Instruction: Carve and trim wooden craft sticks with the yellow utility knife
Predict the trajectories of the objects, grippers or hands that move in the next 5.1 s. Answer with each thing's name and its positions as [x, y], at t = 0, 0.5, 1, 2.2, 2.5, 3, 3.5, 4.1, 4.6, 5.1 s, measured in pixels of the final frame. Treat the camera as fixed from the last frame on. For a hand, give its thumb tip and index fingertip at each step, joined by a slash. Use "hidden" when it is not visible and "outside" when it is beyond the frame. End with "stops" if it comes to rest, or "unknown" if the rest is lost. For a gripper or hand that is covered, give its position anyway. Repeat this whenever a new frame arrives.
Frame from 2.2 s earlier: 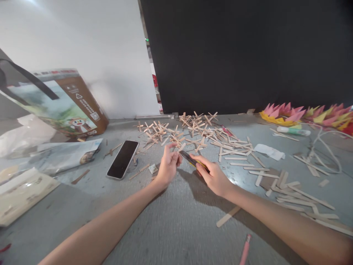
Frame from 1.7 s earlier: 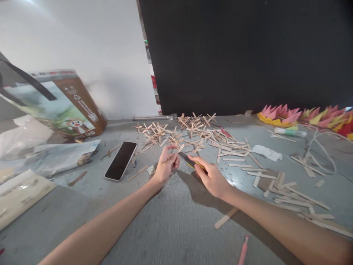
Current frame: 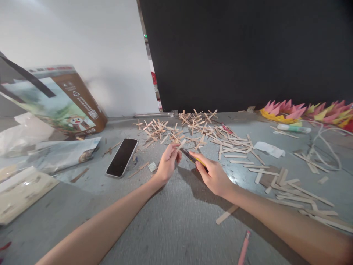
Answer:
yellow utility knife: [195, 158] [197, 157] [195, 158] [194, 158] [194, 160] [193, 160] [195, 157] [197, 157] [196, 155] [201, 152]
wooden craft stick: [181, 146] [181, 145] [181, 145] [180, 146] [180, 146] [181, 146] [180, 145] [176, 146] [172, 146] [179, 151]
right hand: [198, 163]/[190, 153] [199, 161]/[191, 152] [197, 162]/[190, 153] [198, 159]/[190, 152] [198, 160]/[190, 153] [197, 160]/[189, 154] [198, 158]/[191, 151] [199, 157]/[192, 150] [199, 157]/[193, 150] [204, 157]/[202, 142]

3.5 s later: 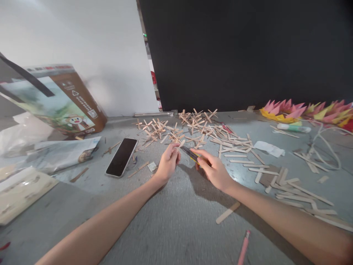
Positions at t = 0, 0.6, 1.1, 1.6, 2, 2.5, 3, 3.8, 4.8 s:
yellow utility knife: [195, 157] [197, 156] [196, 155] [201, 152] [195, 153] [192, 156] stops
wooden craft stick: [180, 145] [176, 146] [172, 146] [179, 150] [177, 145] [178, 143] stops
right hand: [198, 158]/[191, 151] [199, 157]/[192, 149] [199, 157]/[193, 149] [204, 157]/[202, 142] [197, 159]/[191, 146] [198, 160]/[188, 151] [200, 161]/[189, 150] stops

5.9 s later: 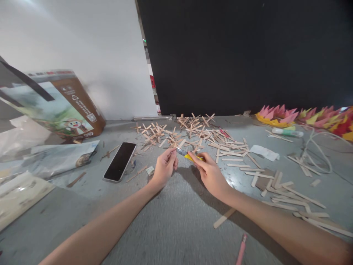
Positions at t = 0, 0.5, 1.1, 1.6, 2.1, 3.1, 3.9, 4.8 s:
yellow utility knife: [190, 158] [190, 158] [190, 158] [192, 155] [195, 153] [189, 160] [196, 153] [192, 159]
right hand: [199, 164]/[189, 153] [198, 164]/[188, 153] [198, 164]/[188, 152] [199, 161]/[192, 149] [202, 160]/[195, 147] [196, 165]/[187, 154] [200, 158]/[195, 147] [199, 163]/[188, 155]

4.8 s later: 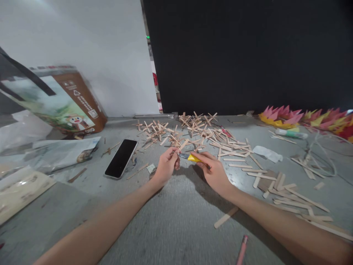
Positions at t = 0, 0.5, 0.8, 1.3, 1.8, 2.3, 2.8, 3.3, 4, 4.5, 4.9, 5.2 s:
wooden craft stick: [183, 146] [186, 149] [186, 148] [188, 151] stops
left hand: [180, 150]/[180, 154] [182, 153]/[182, 156] [182, 152]/[182, 157] [184, 155]/[184, 159] stops

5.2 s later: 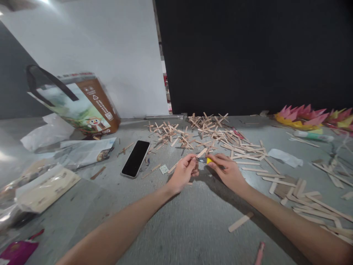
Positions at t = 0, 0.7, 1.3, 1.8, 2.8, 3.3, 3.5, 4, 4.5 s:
left hand: [197, 158]/[197, 163] [197, 159]/[198, 164] [197, 158]/[196, 164] [204, 162]/[200, 171] [200, 161]/[197, 168] [203, 164]/[199, 171] stops

